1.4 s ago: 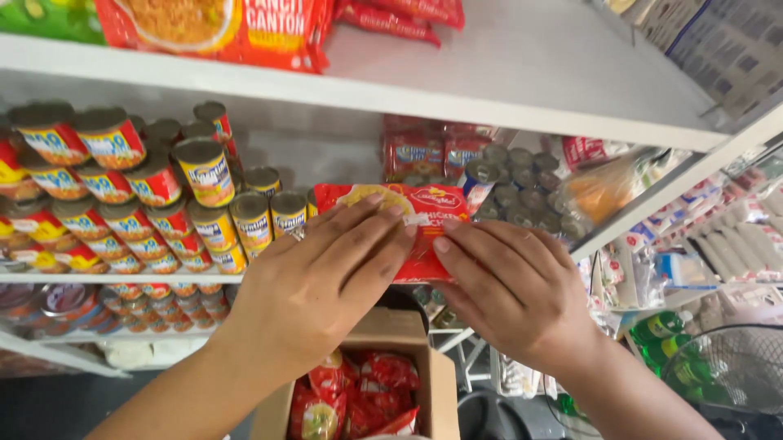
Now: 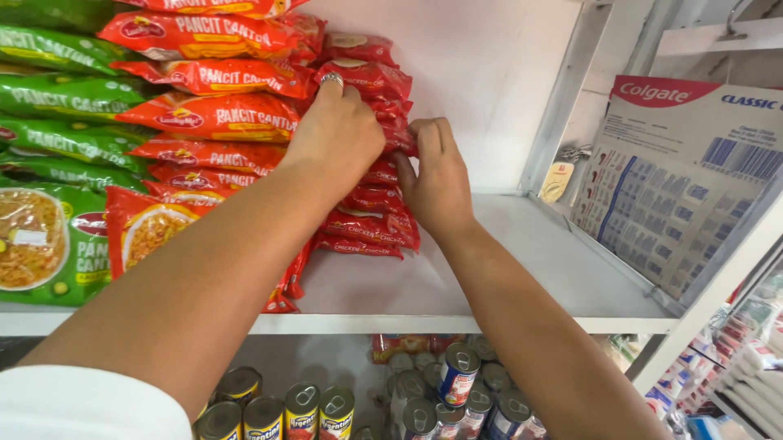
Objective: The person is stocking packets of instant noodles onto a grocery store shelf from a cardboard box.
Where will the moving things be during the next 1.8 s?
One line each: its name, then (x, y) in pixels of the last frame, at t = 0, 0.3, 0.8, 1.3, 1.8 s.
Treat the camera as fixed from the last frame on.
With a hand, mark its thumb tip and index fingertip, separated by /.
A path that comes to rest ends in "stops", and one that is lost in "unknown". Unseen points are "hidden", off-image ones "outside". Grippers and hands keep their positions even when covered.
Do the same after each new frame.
red instant noodle packet: (389, 134) (384, 136) (384, 151) hidden hidden
left hand: (353, 140)/(349, 134) (351, 145)/(348, 141) (346, 156)/(342, 144) (337, 285)/(325, 270) outside
right hand: (397, 157)/(407, 131) (385, 171)/(388, 148) (378, 184)/(388, 139) (351, 282)/(355, 232) outside

